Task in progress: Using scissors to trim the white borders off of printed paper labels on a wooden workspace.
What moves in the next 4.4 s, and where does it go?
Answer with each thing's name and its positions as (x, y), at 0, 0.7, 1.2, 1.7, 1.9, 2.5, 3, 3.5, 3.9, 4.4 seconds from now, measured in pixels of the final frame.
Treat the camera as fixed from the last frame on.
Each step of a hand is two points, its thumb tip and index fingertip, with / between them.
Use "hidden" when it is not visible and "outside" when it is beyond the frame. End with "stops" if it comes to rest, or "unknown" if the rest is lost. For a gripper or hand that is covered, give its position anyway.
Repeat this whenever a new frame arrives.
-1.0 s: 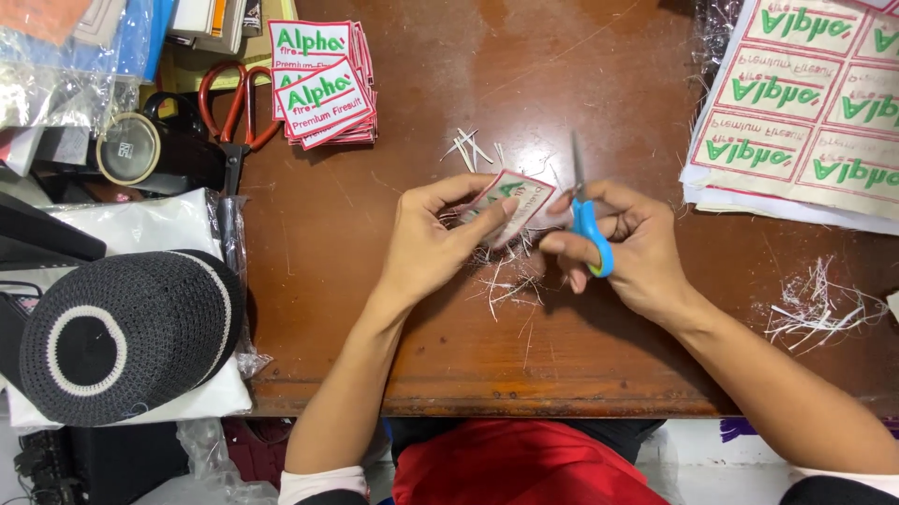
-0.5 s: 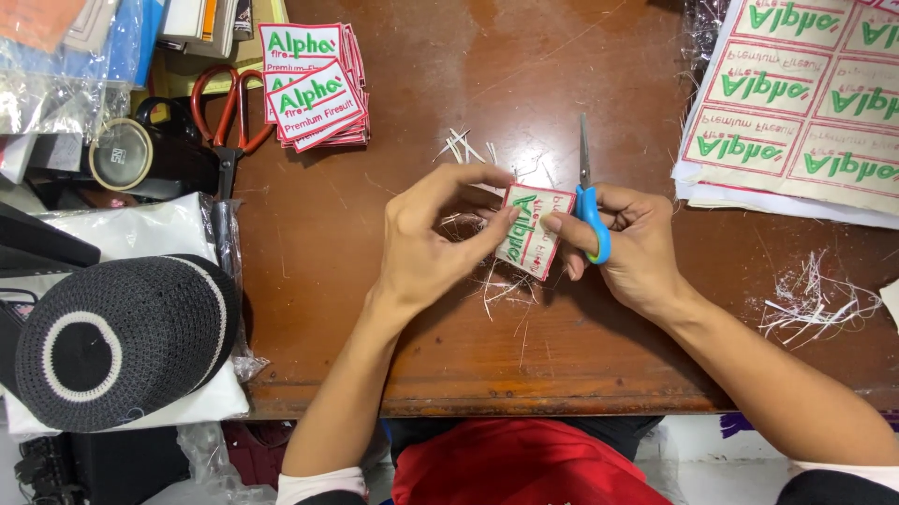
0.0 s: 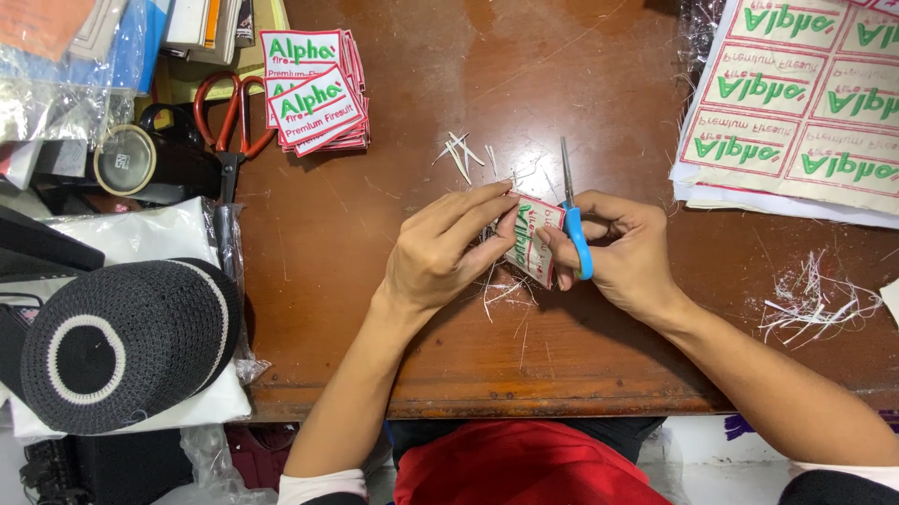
blue-handled scissors: (572, 217) (576, 211) (585, 206) (544, 247) (544, 246) (585, 203) (593, 191) (579, 209) stops
red-bordered Alpha label: (532, 237) (536, 235) (527, 226) (520, 221) (520, 221) (520, 224) (541, 222) (536, 237) stops
left hand: (515, 214)/(519, 205) (513, 202)/(506, 198) (499, 202)/(497, 193) (491, 202)/(488, 189) (493, 204)/(489, 187) (497, 199)/(492, 189) (481, 226)/(477, 197) (515, 210)/(515, 197) stops
right hand: (541, 235)/(545, 229) (546, 230)/(549, 227) (546, 228)/(557, 227) (529, 296)/(543, 290) (527, 292)/(542, 286) (545, 226)/(557, 200) (556, 213)/(567, 216) (545, 230)/(555, 232) stops

